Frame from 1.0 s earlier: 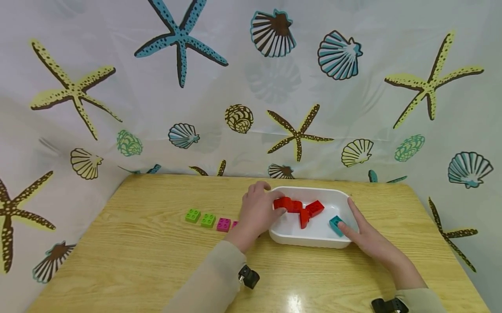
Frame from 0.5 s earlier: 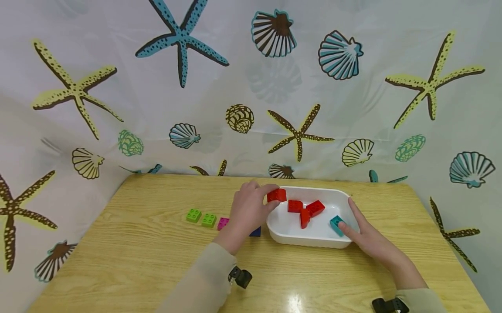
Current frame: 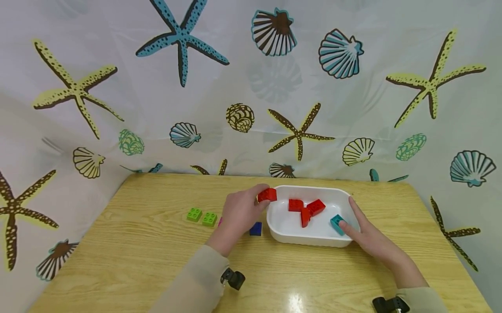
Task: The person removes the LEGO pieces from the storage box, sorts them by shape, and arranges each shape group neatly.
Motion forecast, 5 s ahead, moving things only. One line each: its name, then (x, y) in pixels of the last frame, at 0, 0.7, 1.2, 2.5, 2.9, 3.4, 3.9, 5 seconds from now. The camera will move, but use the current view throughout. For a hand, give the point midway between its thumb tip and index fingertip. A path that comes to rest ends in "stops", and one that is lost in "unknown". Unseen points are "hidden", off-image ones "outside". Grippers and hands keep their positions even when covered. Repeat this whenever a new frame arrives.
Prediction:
red curved LEGO brick: (267, 195) (261, 192) (263, 193) (248, 212) (253, 237) (256, 250) stops
left hand: (254, 191) (249, 189) (254, 189) (235, 209) (239, 229) (242, 240) (241, 242) (263, 211)

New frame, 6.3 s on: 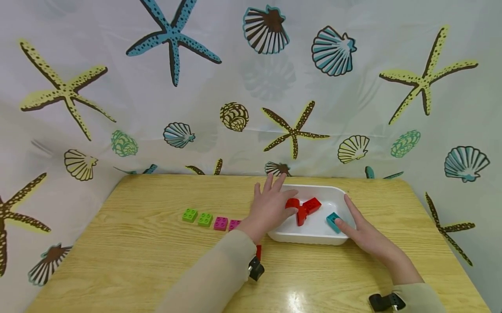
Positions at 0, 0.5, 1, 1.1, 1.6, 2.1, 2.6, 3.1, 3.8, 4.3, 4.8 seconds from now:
red curved LEGO brick: (293, 203) (294, 204) (294, 205) (294, 206) (293, 209) (295, 211) (294, 209) (290, 208) (291, 206) (289, 203) (277, 196)

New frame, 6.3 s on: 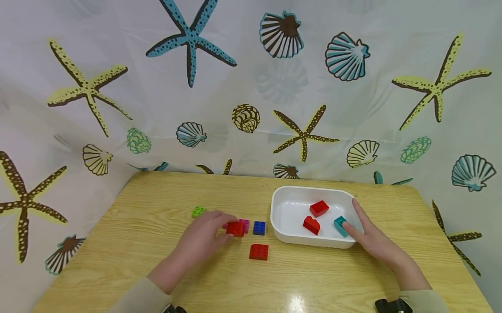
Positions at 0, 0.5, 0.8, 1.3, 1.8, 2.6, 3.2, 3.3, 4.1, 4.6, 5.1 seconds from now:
red curved LEGO brick: (235, 229) (236, 240) (236, 244) stops
left hand: (224, 221) (225, 231) (225, 234) (226, 236) (226, 238) (241, 220) (274, 204) (279, 203) (300, 204) (297, 209) (294, 218)

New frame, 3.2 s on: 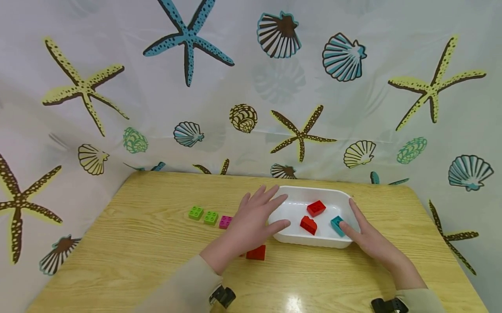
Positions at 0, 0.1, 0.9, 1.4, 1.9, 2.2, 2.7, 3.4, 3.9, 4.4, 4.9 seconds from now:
red curved LEGO brick: (308, 225) (308, 225) (308, 225) (309, 225) (310, 225) (309, 225) (310, 226) (311, 226) (311, 223) (311, 220) (310, 215)
left hand: (271, 204) (276, 203) (297, 204) (294, 209) (291, 218) (291, 219) (290, 216) (293, 216) (292, 217) (290, 216) (290, 211)

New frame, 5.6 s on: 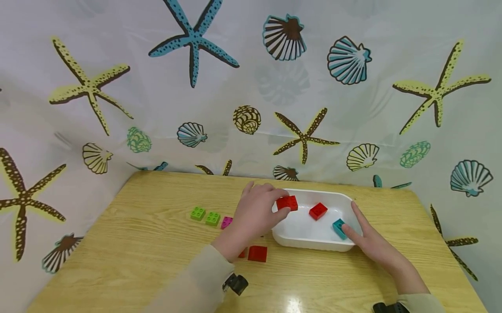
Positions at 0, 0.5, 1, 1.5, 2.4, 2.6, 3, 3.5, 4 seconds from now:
red curved LEGO brick: (287, 203) (249, 209) (225, 223) (218, 238) (217, 247) stops
left hand: (271, 199) (237, 203) (214, 216) (208, 227) (207, 236) (207, 236) (210, 230) (229, 213) (264, 205)

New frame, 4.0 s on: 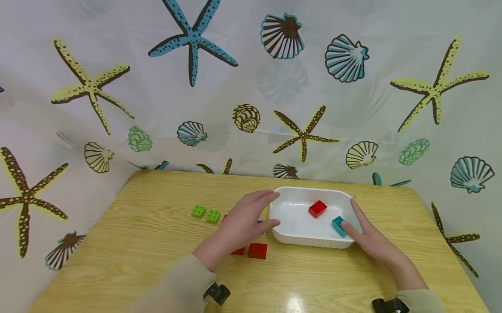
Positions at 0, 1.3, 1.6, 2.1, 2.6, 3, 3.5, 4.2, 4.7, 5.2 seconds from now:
teal LEGO brick: (340, 226) (340, 226) (340, 226) (340, 226) (341, 226) (342, 227) (334, 221) (313, 206) (304, 201) (300, 199)
left hand: (263, 203) (315, 208) (318, 211) (322, 215) (322, 217) (321, 219) (313, 214) (294, 200) (286, 196) (283, 195)

